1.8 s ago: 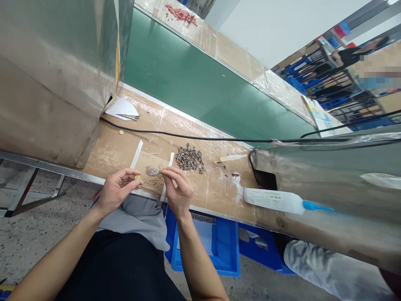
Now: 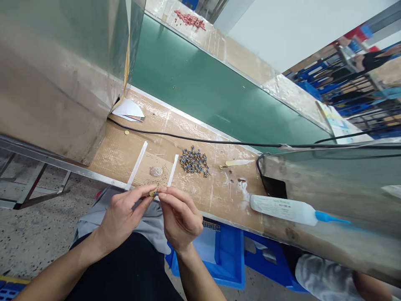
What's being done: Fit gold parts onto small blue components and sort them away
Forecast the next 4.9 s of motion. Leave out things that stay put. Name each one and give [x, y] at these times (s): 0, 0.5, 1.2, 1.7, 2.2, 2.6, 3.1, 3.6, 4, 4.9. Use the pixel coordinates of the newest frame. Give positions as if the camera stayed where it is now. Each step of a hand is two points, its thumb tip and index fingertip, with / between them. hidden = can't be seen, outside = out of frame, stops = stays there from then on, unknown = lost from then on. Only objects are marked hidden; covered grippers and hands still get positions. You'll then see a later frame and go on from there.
small gold disc: [152, 193] [152, 197] [153, 197] [154, 198] [157, 201] [153, 197] [169, 204] [183, 213] hidden hidden
small blue and metal component: [156, 195] [156, 199] [153, 202] [157, 204] [158, 208] [154, 201] [168, 207] [181, 216] hidden hidden
left hand: [152, 197]/[158, 187] [152, 200]/[161, 190] [151, 200]/[160, 197] [151, 199]/[157, 192] [152, 201]/[159, 201] [149, 196]/[146, 194] [168, 208]/[156, 195] [183, 218]/[172, 211] [189, 230]/[179, 223] [177, 223]/[167, 216]
right hand: [162, 197]/[159, 195] [162, 201]/[159, 198] [156, 212]/[152, 211] [168, 204]/[167, 197] [161, 202]/[159, 199] [161, 195]/[158, 194] [181, 207]/[176, 203] [190, 219]/[186, 213] [197, 224]/[195, 218] [176, 215]/[176, 209]

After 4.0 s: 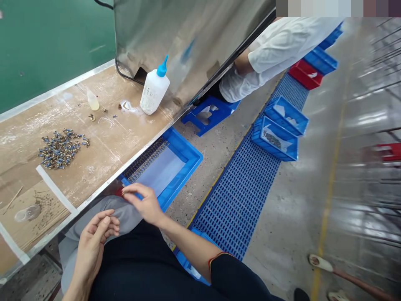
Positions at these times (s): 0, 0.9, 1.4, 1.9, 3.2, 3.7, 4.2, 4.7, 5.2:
small blue and metal component: hidden hidden hidden hidden hidden hidden hidden [56, 202] [29, 225]
left hand: [112, 216]/[114, 213] [106, 220]/[107, 217] [100, 223]/[106, 222] [84, 230]/[94, 225] unknown
right hand: [126, 193]/[123, 190] [138, 185]/[134, 182] [137, 186]/[136, 186] [114, 162]/[116, 165] [49, 199]/[72, 189] [69, 173]/[78, 171] [76, 180]/[76, 179] [57, 201]/[55, 200] [36, 220]/[27, 228]

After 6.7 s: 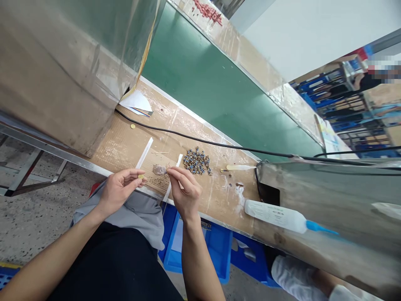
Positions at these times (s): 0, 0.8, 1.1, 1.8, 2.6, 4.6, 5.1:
small gold disc: [140, 176] [140, 176] [140, 176] [141, 178] [144, 180] [167, 194] [165, 195]
small blue and metal component: [165, 171] [167, 166] [169, 166] [173, 169] [171, 169] [169, 196] [165, 199]
left hand: [143, 179]/[145, 173] [142, 179]/[144, 173] [143, 178]/[143, 173] [146, 181]/[145, 175] [147, 183]/[146, 175] [163, 197]/[175, 189] [159, 197]/[172, 194]
right hand: [172, 175]/[165, 171] [174, 169]/[167, 165] [175, 169]/[169, 164] [176, 171]/[174, 167] [177, 173]/[173, 170] [172, 202]/[175, 202] unknown

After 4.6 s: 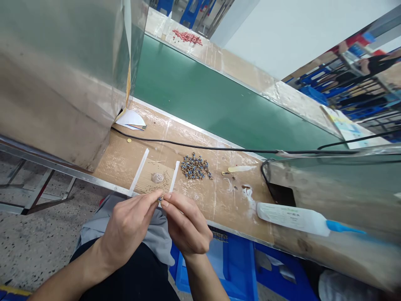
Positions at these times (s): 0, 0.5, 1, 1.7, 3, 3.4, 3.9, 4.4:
small blue and metal component: [161, 201] [157, 204] [159, 205] [166, 213] hidden hidden hidden hidden
left hand: [156, 202]/[166, 193] [153, 202]/[163, 198] [154, 202]/[163, 196] [159, 206]/[166, 207] [182, 215]/[175, 217] [184, 227]/[178, 219] [188, 234]/[180, 225] [186, 232]/[178, 224]

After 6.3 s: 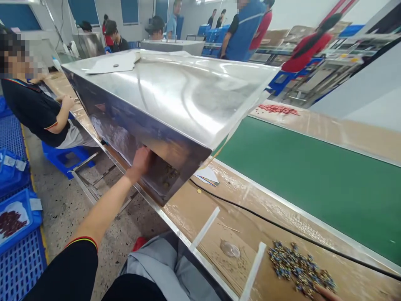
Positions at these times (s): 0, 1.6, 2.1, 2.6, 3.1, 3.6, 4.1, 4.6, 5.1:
small blue and metal component: hidden hidden hidden hidden [285, 294] [250, 251] [242, 246] [242, 246] [245, 250]

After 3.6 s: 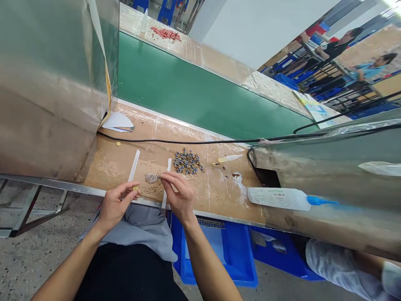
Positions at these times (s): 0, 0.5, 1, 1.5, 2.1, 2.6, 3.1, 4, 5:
small gold disc: [135, 189] [136, 188] [136, 188] [136, 189] [136, 189] [136, 189] [137, 189] [136, 188] [147, 202]
small blue and metal component: [159, 176] [153, 176] [154, 176] [156, 177] [156, 178] [157, 173] [156, 173] [158, 177] [151, 201]
left hand: [136, 191]/[138, 183] [136, 191]/[138, 185] [136, 191]/[139, 185] [136, 191]/[139, 185] [136, 191]/[139, 185] [136, 191]/[140, 185] [137, 191]/[139, 185] [137, 190]/[139, 184] [146, 206]/[153, 195]
right hand: [164, 179]/[158, 177] [160, 180]/[153, 177] [160, 179]/[153, 177] [162, 181]/[154, 179] [161, 182]/[155, 180] [164, 177]/[158, 173] [162, 177]/[155, 173] [163, 180]/[156, 176] [158, 203]/[154, 202]

